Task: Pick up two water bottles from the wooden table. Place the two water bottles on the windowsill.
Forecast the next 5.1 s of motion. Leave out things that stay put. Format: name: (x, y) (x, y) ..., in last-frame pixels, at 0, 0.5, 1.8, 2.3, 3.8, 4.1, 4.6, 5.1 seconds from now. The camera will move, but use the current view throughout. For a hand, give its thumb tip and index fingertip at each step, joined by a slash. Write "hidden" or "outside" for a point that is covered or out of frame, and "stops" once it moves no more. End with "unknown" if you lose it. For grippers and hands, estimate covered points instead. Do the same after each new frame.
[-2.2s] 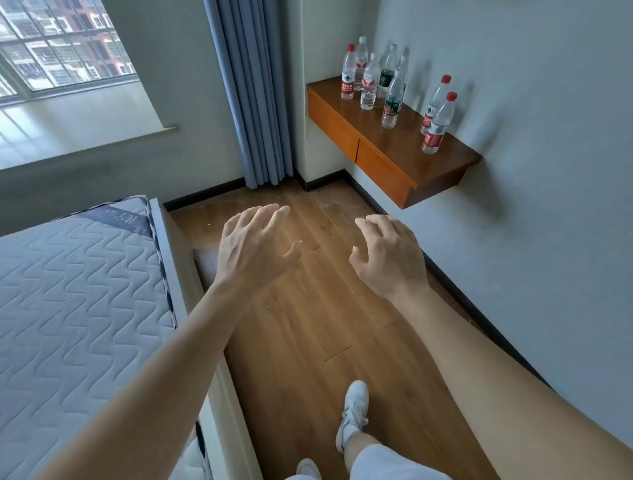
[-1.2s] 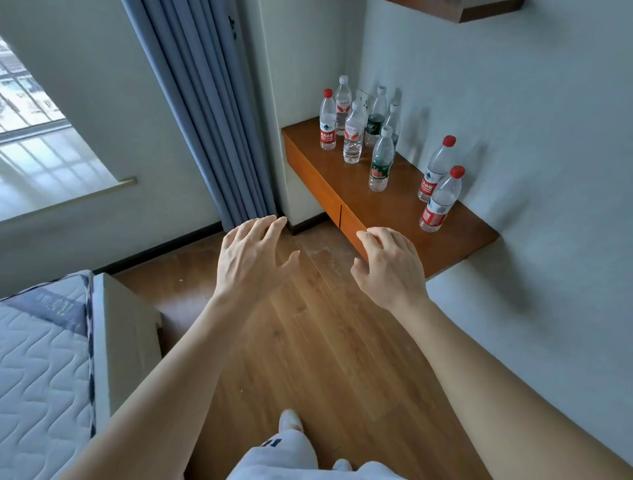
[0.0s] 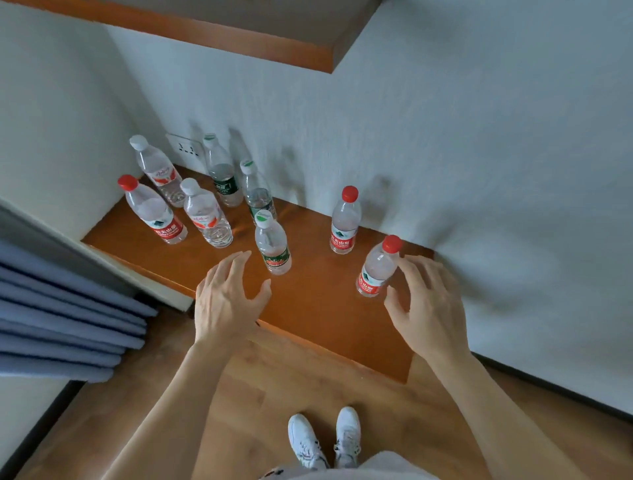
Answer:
green-label water bottle with white cap: (273, 244) (273, 244) (262, 228) (106, 336) outside outside hidden hidden
red-label water bottle with red cap: (378, 267) (380, 266) (366, 208) (227, 260) outside outside outside hidden
left hand: (269, 279)/(246, 251) (285, 250)/(245, 227) (287, 210)/(246, 183) (126, 311)/(80, 297) unknown
right hand: (392, 289)/(401, 262) (362, 282)/(391, 257) (336, 222)/(358, 194) (199, 288)/(209, 237) outside outside outside unknown

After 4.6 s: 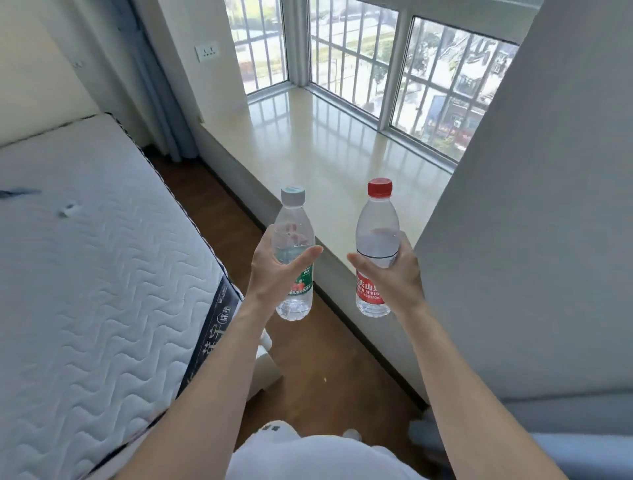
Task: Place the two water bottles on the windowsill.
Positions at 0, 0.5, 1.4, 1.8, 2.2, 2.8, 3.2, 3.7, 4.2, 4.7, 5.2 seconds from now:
green-label water bottle with white cap: (294, 254) (247, 209) (170, 99) (161, 65) (163, 42) (195, 31) (238, 44) (259, 78) (272, 97) (272, 106) (274, 110)
red-label water bottle with red cap: (377, 248) (317, 194) (220, 100) (205, 72) (203, 53) (219, 32) (252, 36) (271, 78) (279, 97) (283, 105) (285, 110)
left hand: (318, 249)/(297, 227) (264, 200)/(242, 191) (184, 102)/(166, 93) (175, 72)/(159, 60) (176, 48)/(163, 40) (205, 34)/(200, 28) (240, 45)/(242, 45) (260, 81)/(261, 78) (272, 101)/(274, 97) (269, 111)/(273, 105) (267, 118)/(272, 110)
right hand: (349, 258)/(372, 236) (296, 202)/(312, 191) (204, 101)/(216, 99) (191, 71)/(199, 69) (192, 54)/(197, 47) (210, 35)/(220, 31) (246, 45)/(257, 43) (266, 86)/(277, 86) (273, 105)/(284, 106) (275, 114)/(285, 117) (275, 121)/(286, 120)

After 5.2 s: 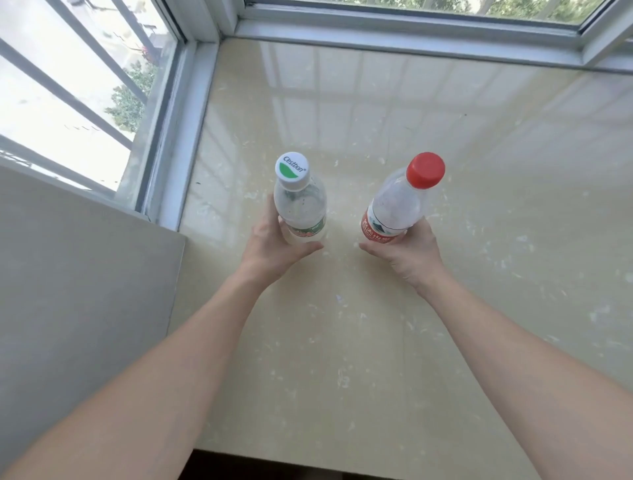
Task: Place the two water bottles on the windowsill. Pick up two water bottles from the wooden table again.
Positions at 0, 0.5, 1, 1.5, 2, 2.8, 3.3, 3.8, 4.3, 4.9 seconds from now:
green-label water bottle with white cap: (301, 201) (307, 212) (307, 212) (307, 212) (307, 212) hidden hidden hidden hidden hidden
red-label water bottle with red cap: (398, 203) (425, 205) (425, 205) (425, 205) (425, 205) (425, 205) hidden hidden hidden hidden
left hand: (319, 247)/(291, 200) (245, 251)/(217, 191) unknown
right hand: (362, 246)/(381, 213) (490, 256)/(483, 200) unknown

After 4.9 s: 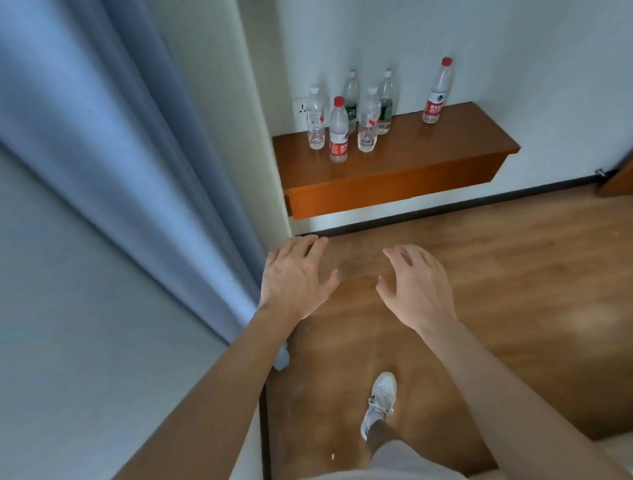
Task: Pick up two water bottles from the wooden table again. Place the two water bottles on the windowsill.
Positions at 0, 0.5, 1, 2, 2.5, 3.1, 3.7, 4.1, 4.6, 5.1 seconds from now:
red-label water bottle with red cap: (338, 131) (338, 131) (338, 131) (336, 128) (337, 118) (317, 73) (304, 107) (348, 172) (464, 307) outside
white-capped water bottle with red and white label: (369, 121) (369, 121) (369, 121) (368, 123) (365, 108) (357, 72) (320, 95) (326, 146) (363, 252) (338, 477)
left hand: (336, 268)/(323, 239) (376, 177)/(360, 161) (359, 142)/(345, 130) (354, 125)/(329, 124) (352, 114)/(331, 109) (335, 59)/(311, 70) (318, 91)/(298, 103) (351, 148)/(335, 166) (445, 266)/(454, 313) outside
right hand: (380, 280)/(388, 254) (416, 186)/(420, 168) (398, 139)/(401, 125) (364, 131)/(364, 117) (355, 113)/(359, 98) (346, 76)/(352, 57) (324, 103)/(310, 87) (343, 160)/(316, 143) (398, 267)/(354, 261) outside

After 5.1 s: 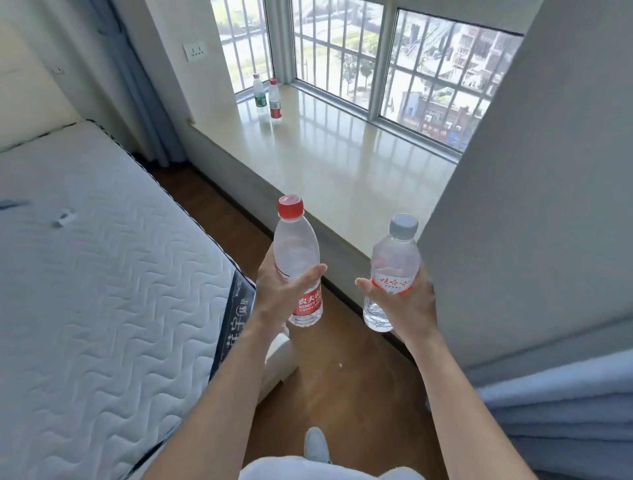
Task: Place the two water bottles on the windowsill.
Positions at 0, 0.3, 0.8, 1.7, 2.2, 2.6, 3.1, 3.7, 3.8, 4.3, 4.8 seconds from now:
red-label water bottle with red cap: (298, 261) (269, 213) (261, 141) (193, 92) (142, 59) (144, 46) (179, 9) (234, 21) (240, 25) (272, 64) (289, 93)
white-capped water bottle with red and white label: (392, 273) (351, 221) (318, 141) (238, 86) (184, 59) (181, 50) (212, 29) (264, 46) (269, 51) (295, 86) (308, 111)
left hand: (324, 268)/(301, 244) (297, 225)/(273, 206) (278, 152)/(257, 145) (207, 99)/(188, 99) (160, 72)/(147, 69) (164, 61)/(149, 56) (194, 28)/(189, 24) (248, 45)/(250, 43) (252, 47)/(257, 49) (280, 88)/(282, 82) (296, 114)/(296, 108)
right hand: (357, 283)/(390, 257) (324, 236)/(351, 214) (300, 160)/(317, 144) (230, 104)/(236, 89) (177, 75)/(186, 64) (174, 63)/(185, 58) (205, 43)/(216, 36) (258, 57)/(269, 54) (263, 62)/(274, 59) (288, 91)/(300, 95) (301, 116)/(313, 117)

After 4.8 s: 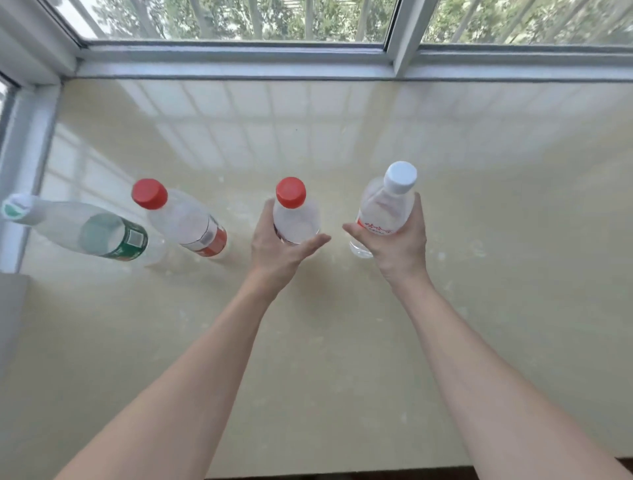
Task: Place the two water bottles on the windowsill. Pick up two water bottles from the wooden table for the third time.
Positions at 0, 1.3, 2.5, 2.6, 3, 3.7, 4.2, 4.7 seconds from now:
red-label water bottle with red cap: (296, 215) (299, 239) (299, 239) (299, 239) (299, 239) hidden hidden hidden
white-capped water bottle with red and white label: (382, 211) (378, 225) (378, 225) (378, 225) (378, 225) (378, 225) hidden hidden
left hand: (331, 235)/(300, 207) (286, 297)/(261, 242) unknown
right hand: (344, 225)/(383, 201) (387, 284)/(402, 235) unknown

